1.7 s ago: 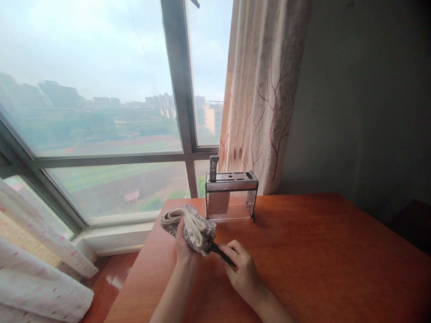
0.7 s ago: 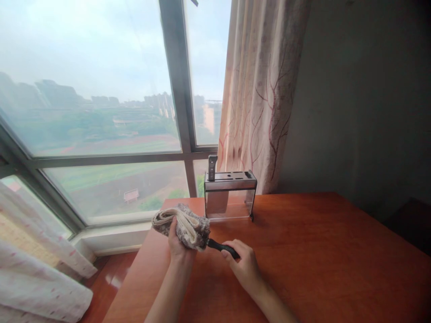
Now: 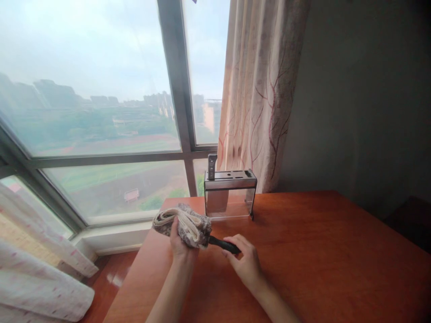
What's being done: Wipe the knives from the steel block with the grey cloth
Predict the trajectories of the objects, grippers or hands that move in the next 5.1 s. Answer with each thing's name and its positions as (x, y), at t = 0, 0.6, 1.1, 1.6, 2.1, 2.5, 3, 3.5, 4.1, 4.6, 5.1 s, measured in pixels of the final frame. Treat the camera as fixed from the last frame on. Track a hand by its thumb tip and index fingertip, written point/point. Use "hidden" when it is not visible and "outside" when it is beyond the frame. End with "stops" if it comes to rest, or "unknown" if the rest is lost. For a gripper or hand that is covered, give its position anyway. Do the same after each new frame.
folded grey cloth: (185, 224) (187, 225) (180, 222) (198, 222) (193, 221) (193, 222) (208, 227) (216, 231) (210, 231) (208, 236) (217, 233)
black-handled honing steel: (211, 240) (212, 238) (211, 233) (226, 238) (220, 229) (221, 223) (229, 221) (230, 226) (228, 232) (221, 221) (230, 227)
left hand: (178, 218)/(183, 211) (181, 218)/(185, 212) (174, 217)/(177, 208) (198, 217)/(196, 213) (190, 215)/(189, 211) (192, 214)/(190, 210) (208, 219)/(207, 215) (218, 231)/(214, 220) (210, 227)/(206, 219) (203, 228)/(206, 228) (219, 229)/(213, 219)
right hand: (225, 250)/(223, 242) (226, 248)/(221, 241) (243, 230)/(235, 237) (231, 241)/(230, 236) (246, 229)/(238, 232) (255, 225)/(247, 224) (254, 226)/(247, 224) (248, 231)/(241, 228) (243, 236)/(236, 233) (253, 229)/(245, 227) (248, 232)/(240, 230)

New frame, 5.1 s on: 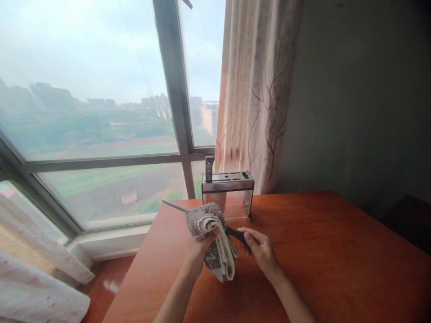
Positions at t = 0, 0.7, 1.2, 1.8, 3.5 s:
folded grey cloth: (215, 236) (201, 232) (217, 241) (199, 233) (195, 237)
black-handled honing steel: (228, 230) (222, 226) (230, 236) (220, 234) (233, 225)
left hand: (217, 232)/(211, 222) (198, 223)/(197, 218) (217, 231)/(215, 224) (196, 221)/(193, 216) (193, 219)/(193, 218)
right hand: (245, 234)/(237, 232) (258, 227)/(247, 229) (240, 239)/(232, 236) (241, 239)/(231, 238) (264, 223)/(264, 231)

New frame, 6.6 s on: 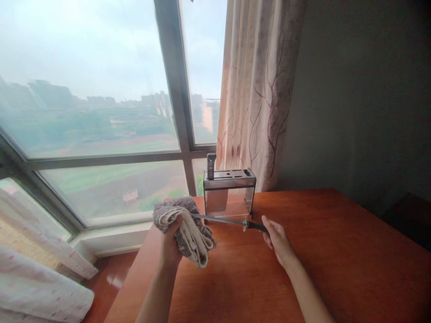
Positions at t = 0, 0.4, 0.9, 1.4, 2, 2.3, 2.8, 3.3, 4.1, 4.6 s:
folded grey cloth: hidden (206, 234) (196, 229) (200, 230) (195, 228) (188, 228) (202, 232) (210, 234) (195, 230) (213, 236)
black-handled honing steel: (229, 222) (220, 222) (222, 224) (222, 227) (220, 227) (217, 231) (218, 230) (223, 234) (222, 233) (226, 234)
right hand: (264, 219)/(264, 233) (246, 232)/(245, 236) (244, 238)/(241, 232) (248, 229)/(241, 245) (239, 243)/(237, 234) (237, 245)/(233, 237) (242, 235)/(234, 250) (234, 247)/(229, 249) (247, 229)/(241, 240) (237, 238)/(233, 241)

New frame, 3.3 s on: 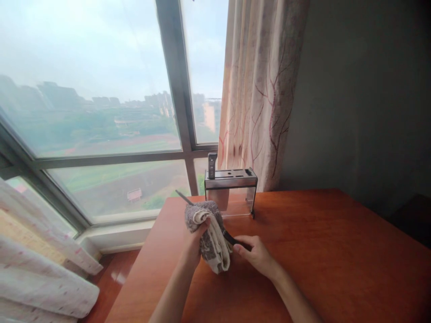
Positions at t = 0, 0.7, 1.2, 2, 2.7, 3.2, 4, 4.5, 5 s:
folded grey cloth: (211, 233) (196, 229) (214, 235) (201, 229) (190, 221) (199, 224) (204, 226) (215, 229) (226, 235)
black-handled honing steel: (224, 233) (223, 232) (227, 233) (222, 230) (217, 231) (222, 236) (229, 234) (216, 225) (224, 233)
left hand: (207, 220)/(205, 217) (192, 219)/(192, 218) (212, 222)/(211, 221) (196, 216)/(194, 214) (175, 215)/(182, 210) (192, 216)/(192, 212) (194, 216)/(198, 214) (212, 221)/(214, 219) (215, 223)/(221, 222)
right hand: (235, 246)/(230, 248) (248, 228)/(242, 240) (238, 237)/(234, 240) (242, 238)/(235, 235) (242, 233)/(236, 240) (236, 241)/(231, 240) (244, 232)/(235, 236) (241, 235)/(234, 232) (217, 262)/(221, 240)

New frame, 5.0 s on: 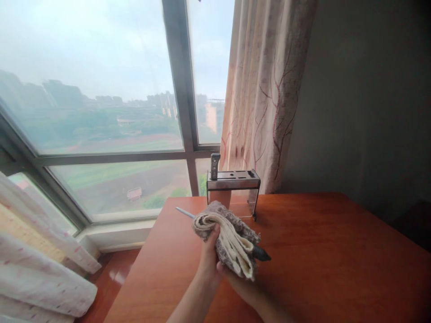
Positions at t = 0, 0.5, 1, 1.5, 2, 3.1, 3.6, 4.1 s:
folded grey cloth: (228, 238) (254, 224) (275, 225) (272, 226) (254, 234) (259, 233) (274, 228) (267, 230)
black-handled honing steel: (225, 235) (248, 225) (268, 234) (270, 226) (264, 212) (267, 213) (260, 209) (274, 222)
left hand: (217, 225)/(222, 224) (235, 238)/(231, 220) (247, 251)/(247, 256) (253, 252)/(249, 267) (246, 243)/(242, 260) (239, 236)/(239, 255) (234, 232)/(238, 245) (252, 258)/(247, 267)
right hand: (218, 265)/(222, 242) (264, 231)/(254, 219) (285, 220)/(273, 218) (280, 224)/(268, 226) (256, 236)/(255, 231) (266, 229)/(262, 222) (283, 220)/(276, 215) (275, 224)/(270, 222)

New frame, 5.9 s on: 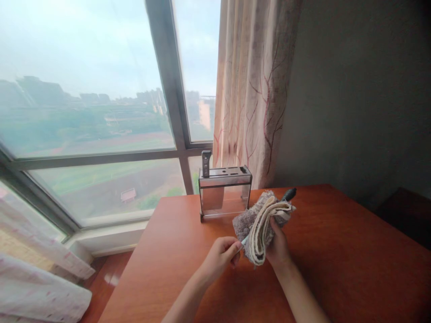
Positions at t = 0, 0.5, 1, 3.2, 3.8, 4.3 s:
black-handled honing steel: (267, 218) (262, 214) (258, 218) (260, 217) (260, 212) (256, 216)
left hand: (243, 242)/(239, 259) (240, 246)/(237, 253) (241, 248)/(242, 257) (236, 239)/(237, 249) (237, 240)/(239, 252) (233, 237)/(240, 253)

